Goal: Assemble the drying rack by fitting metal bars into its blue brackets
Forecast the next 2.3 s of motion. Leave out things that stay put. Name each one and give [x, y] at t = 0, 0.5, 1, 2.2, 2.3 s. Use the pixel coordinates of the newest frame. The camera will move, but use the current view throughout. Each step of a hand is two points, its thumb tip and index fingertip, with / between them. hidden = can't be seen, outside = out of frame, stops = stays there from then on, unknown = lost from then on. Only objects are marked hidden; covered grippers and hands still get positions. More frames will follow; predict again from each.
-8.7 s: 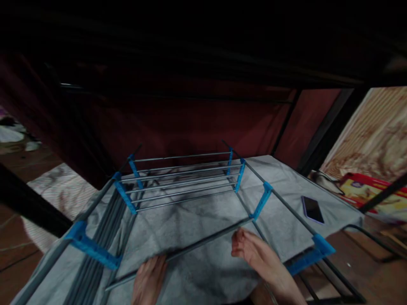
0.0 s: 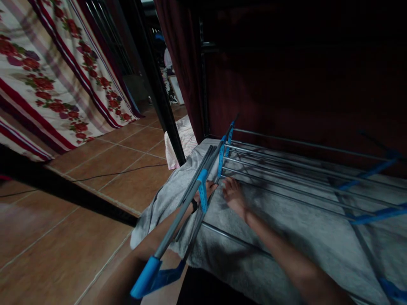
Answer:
grey metal bar: [264, 252] [286, 262] [291, 259] [290, 263] [289, 263]
right hand: [224, 189]/[221, 184] [231, 237]/[227, 238] [241, 239]/[236, 236] [249, 255]/[232, 243] [249, 255]/[232, 243]

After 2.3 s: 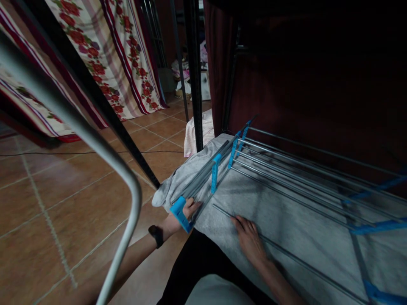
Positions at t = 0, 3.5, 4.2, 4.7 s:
grey metal bar: [279, 247] [229, 214] [248, 219] [265, 224]
drying rack frame with blue brackets: [282, 187] [281, 179] [283, 183] [283, 183]
right hand: [244, 232]/[231, 220] [232, 164]/[231, 165] unknown

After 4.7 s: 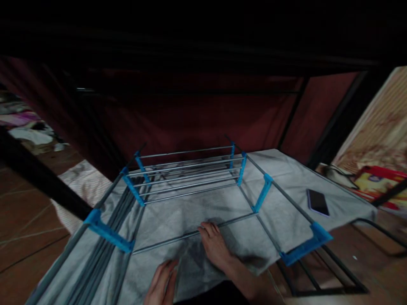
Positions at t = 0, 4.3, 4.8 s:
grey metal bar: [198, 232] [206, 241] [196, 242]
left hand: [175, 274]/[179, 264] [171, 266]/[181, 247] [168, 254]/[174, 251]

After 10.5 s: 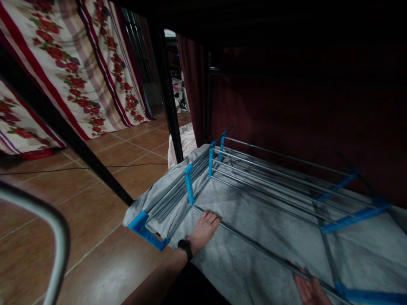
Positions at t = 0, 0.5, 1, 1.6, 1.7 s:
grey metal bar: [256, 244] [258, 246] [248, 236] [246, 233] [246, 233]

